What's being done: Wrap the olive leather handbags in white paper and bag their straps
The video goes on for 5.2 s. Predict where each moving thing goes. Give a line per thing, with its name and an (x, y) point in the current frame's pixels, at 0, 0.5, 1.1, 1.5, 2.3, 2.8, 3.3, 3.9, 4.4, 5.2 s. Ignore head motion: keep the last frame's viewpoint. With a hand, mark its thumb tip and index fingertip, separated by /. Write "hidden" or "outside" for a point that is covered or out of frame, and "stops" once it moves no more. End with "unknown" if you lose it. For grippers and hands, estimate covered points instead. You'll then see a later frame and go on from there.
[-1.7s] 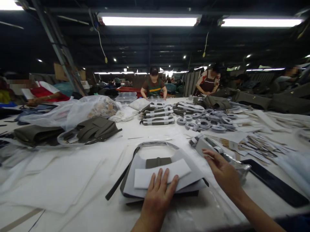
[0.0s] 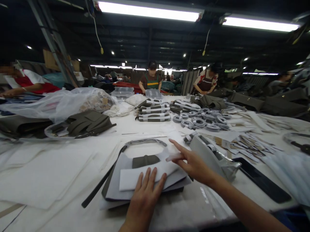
white tissue paper strip: (170, 157) (170, 176) (178, 187) (177, 186) (181, 201) (182, 206) (183, 209) (183, 206) (181, 204) (181, 201)
left hand: (153, 186)/(166, 174) (155, 182)/(167, 172) (156, 183)/(167, 174) (156, 184)/(167, 174) (153, 185)/(166, 174) (165, 193)/(168, 169) (166, 187)/(173, 175) stops
right hand: (175, 160)/(170, 139) (181, 193)/(170, 189) (154, 162)/(151, 153) (155, 159)/(159, 160) (174, 187)/(164, 169) (174, 187)/(164, 172) (176, 184)/(169, 173) (165, 168)/(160, 156) (159, 161)/(157, 160) (160, 158)/(160, 160)

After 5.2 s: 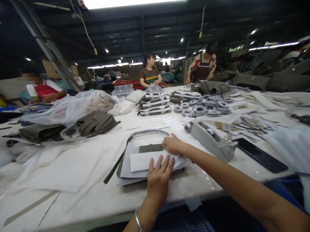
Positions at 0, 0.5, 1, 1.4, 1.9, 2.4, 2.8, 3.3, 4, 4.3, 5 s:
white tissue paper strip: (185, 180) (187, 187) (185, 188) (187, 200) (180, 170) (177, 162) (177, 161) (176, 159) stops
piece of clear tape: hidden hidden hidden hidden hidden hidden hidden hidden (233, 140) (239, 148) (206, 162)
left hand: (172, 170)/(175, 160) (170, 170)/(174, 160) (171, 170)/(175, 159) (171, 170)/(175, 160) (174, 175)/(178, 166) (170, 176)/(174, 168) (176, 176)/(176, 164) (173, 176)/(176, 164) stops
right hand: (163, 147)/(164, 149) (198, 200)/(188, 173) (196, 201)/(186, 198) (205, 216)/(191, 216) (186, 170)/(181, 172) (171, 156)/(172, 156) (168, 152)/(169, 148) (217, 130)/(221, 134) (235, 133)/(236, 138) (243, 153)/(244, 155) (210, 164)/(207, 164)

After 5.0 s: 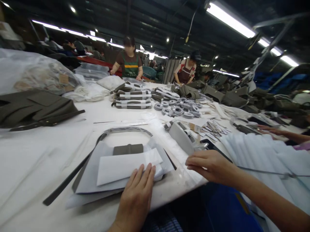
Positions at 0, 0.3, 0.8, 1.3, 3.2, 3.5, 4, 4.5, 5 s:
olive handbag with white paper and foam padding: (126, 166) (126, 166) (126, 166) (126, 166) (131, 160) (129, 162) (124, 155) (123, 147) (122, 143)
white tissue paper strip: (154, 160) (151, 162) (151, 160) (152, 161) (154, 159) (154, 160) (148, 139) (146, 133) (142, 129)
piece of clear tape: (186, 165) (151, 159) (149, 158) (148, 153) hidden hidden hidden hidden hidden
left hand: (149, 183)/(155, 168) (147, 182)/(154, 167) (150, 182)/(154, 168) (151, 183)/(154, 167) (102, 185)/(120, 172) (107, 187)/(120, 173) (104, 182)/(109, 166) (107, 173)/(108, 159) (104, 171)/(103, 157)
right hand: (190, 167)/(186, 167) (155, 160)/(157, 159) (148, 158)/(150, 157) (147, 156)/(145, 146) (157, 186)/(148, 181) (143, 200)/(142, 201) (159, 173)/(154, 165) (178, 155)/(175, 156) (141, 168)/(146, 149)

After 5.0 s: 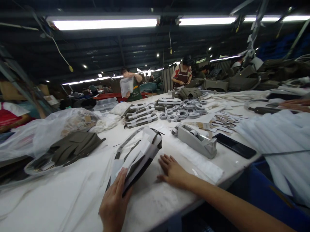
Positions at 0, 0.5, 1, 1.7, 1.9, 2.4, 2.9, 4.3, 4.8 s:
olive handbag with white paper and foam padding: (136, 157) (149, 152) (158, 165) (159, 165) (159, 167) (162, 164) (166, 163) (162, 163) (162, 163)
white tissue paper strip: (149, 141) (167, 137) (172, 144) (180, 154) (179, 153) (181, 153) (183, 153) hidden (181, 153)
white tissue paper strip: hidden hidden (143, 152) (142, 149) (140, 148) (137, 149) (161, 183) hidden hidden
left hand: (127, 183)/(123, 170) (140, 175)/(142, 165) (159, 186)/(165, 176) (160, 184)/(165, 176) (162, 184)/(167, 176) (164, 184)/(168, 175) (164, 185)/(167, 180) unknown
right hand: (157, 175)/(159, 158) (153, 196)/(147, 191) (145, 149)/(146, 146) (138, 147)/(139, 148) (137, 146)/(137, 147) (132, 146)/(132, 146) (163, 184)/(156, 187) unknown

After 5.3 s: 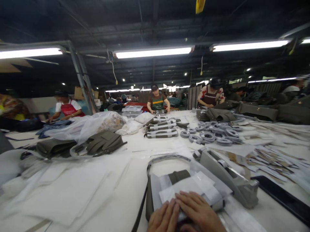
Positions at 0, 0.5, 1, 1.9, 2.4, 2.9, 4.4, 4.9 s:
white tissue paper strip: (170, 196) (169, 189) (168, 202) outside outside (172, 217) (167, 203) (167, 203)
left hand: (175, 222)/(179, 210) (172, 224)/(178, 208) (171, 221)/(176, 208) (172, 224)/(178, 207) (171, 222)/(178, 206) (170, 229)/(173, 216) (160, 225)/(174, 214) (161, 223)/(174, 212)
right hand: (182, 225)/(173, 202) (164, 175)/(167, 181) (158, 184)/(158, 187) outside outside (178, 210)/(169, 210) (232, 167)/(240, 174) (231, 163)/(239, 169)

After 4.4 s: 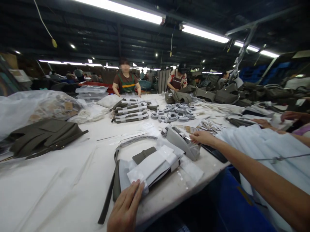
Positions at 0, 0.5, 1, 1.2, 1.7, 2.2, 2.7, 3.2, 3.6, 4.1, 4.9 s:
olive handbag with white paper and foam padding: (148, 167) (148, 167) (148, 167) (148, 167) (148, 167) (148, 167) (148, 167) (148, 167) (148, 167) (148, 167) (136, 162)
white tissue paper strip: (168, 156) (168, 156) (168, 156) (168, 156) (168, 156) (168, 156) (168, 156) (168, 156) (168, 156) (168, 156) (155, 148)
white tissue paper strip: (138, 179) (137, 179) (138, 177) (137, 177) (136, 177) (133, 179) (132, 179) (135, 177) (136, 177) (137, 178) (122, 180)
piece of clear tape: hidden (190, 136) (199, 149) (199, 150) (170, 169) (136, 176) (136, 175) (134, 168) (133, 170) hidden hidden
left hand: (132, 198)/(144, 185) (132, 197)/(144, 184) (134, 196)/(144, 183) (135, 196)/(144, 184) (136, 196)/(142, 184) (134, 194)/(140, 183) (134, 195)/(141, 183) (137, 193)/(142, 183) (138, 193)/(142, 183) (139, 198)/(144, 185) (71, 163)/(70, 148)
right hand: (188, 136)/(192, 140) (188, 133)/(192, 136) (202, 151)/(202, 154) (201, 151)/(201, 154) (173, 170)/(172, 171) (138, 176)/(138, 175) (135, 174)/(136, 169) (126, 164)/(128, 159) (133, 177)/(124, 159) (127, 154)/(130, 156) (162, 140)/(166, 128)

